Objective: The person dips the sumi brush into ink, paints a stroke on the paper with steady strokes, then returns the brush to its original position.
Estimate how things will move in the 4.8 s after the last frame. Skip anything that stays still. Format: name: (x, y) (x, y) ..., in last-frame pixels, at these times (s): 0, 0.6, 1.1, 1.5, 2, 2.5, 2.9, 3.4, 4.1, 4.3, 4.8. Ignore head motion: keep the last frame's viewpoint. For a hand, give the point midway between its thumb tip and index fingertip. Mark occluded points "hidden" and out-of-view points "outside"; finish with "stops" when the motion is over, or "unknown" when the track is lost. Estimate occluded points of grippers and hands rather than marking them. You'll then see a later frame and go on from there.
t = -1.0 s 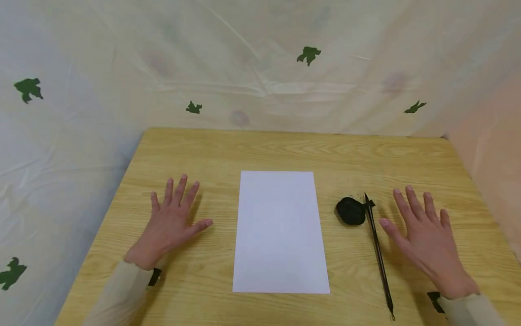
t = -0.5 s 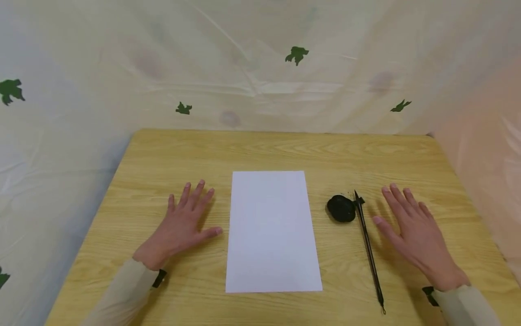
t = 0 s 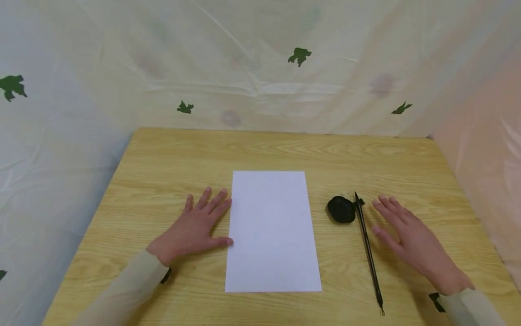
dark wooden sumi brush: (369, 250) (369, 250) (369, 250) (369, 250) (368, 250) (377, 248) (395, 237) (423, 216) (395, 192) (399, 189) (400, 186)
right hand: (374, 215) (368, 230) (371, 240) (368, 245) (369, 248) (378, 243) (391, 227) (400, 205) (382, 192) (386, 189) (390, 188)

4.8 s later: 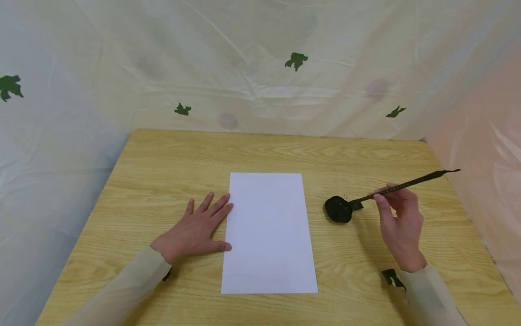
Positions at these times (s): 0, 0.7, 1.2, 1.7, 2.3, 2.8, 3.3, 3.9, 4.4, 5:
dark wooden sumi brush: (394, 188) (385, 190) (380, 189) (386, 189) (392, 186) (390, 185) (394, 185) (399, 185) (393, 185) (400, 186)
right hand: (385, 190) (377, 193) (373, 193) (380, 191) (386, 187) (386, 187) (386, 188) (392, 187) (386, 188) (393, 189)

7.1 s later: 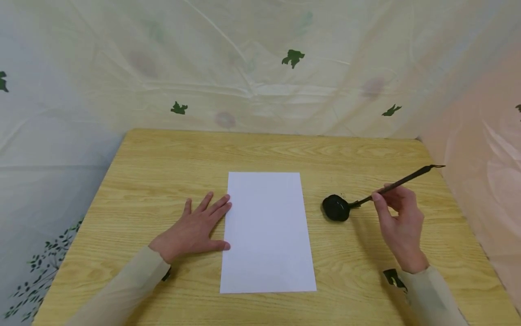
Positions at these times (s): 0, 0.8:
dark wooden sumi brush: (388, 188) (379, 181)
right hand: (382, 191) (364, 183)

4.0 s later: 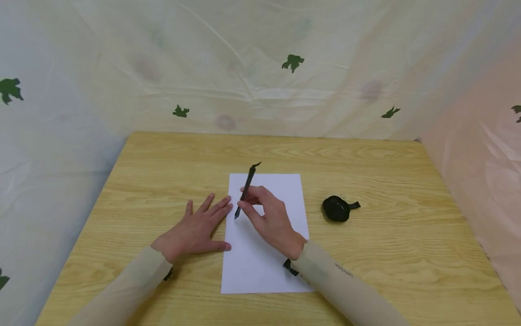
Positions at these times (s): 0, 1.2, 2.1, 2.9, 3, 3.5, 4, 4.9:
dark wooden sumi brush: (245, 192) (242, 193) (244, 193) (249, 193) (249, 193) (252, 193) (255, 193) (258, 193)
right hand: (241, 198) (239, 200) (241, 200) (247, 199) (247, 199) (249, 200) (252, 200) (255, 200)

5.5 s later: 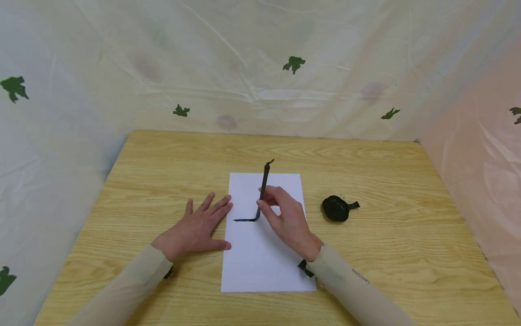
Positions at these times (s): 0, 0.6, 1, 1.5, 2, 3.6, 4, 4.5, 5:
dark wooden sumi brush: (263, 192) (266, 192) (267, 192) (270, 193) (273, 194) (281, 194) (284, 194) (287, 194) (289, 194)
right hand: (260, 198) (263, 198) (265, 199) (267, 199) (269, 200) (277, 201) (280, 201) (282, 200) (284, 200)

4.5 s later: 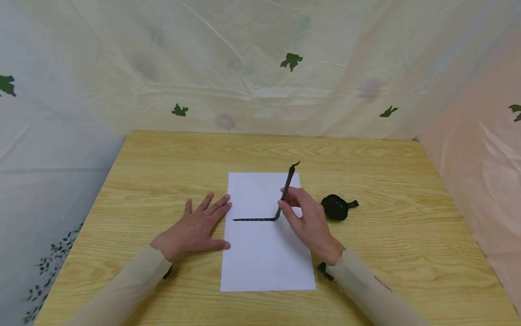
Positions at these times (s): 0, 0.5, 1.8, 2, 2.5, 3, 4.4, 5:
dark wooden sumi brush: (285, 193) (287, 193) (295, 194) (297, 193) (298, 193) (301, 193) (312, 191) hidden
right hand: (281, 199) (283, 199) (291, 199) (292, 199) (294, 199) (296, 198) (307, 195) unknown

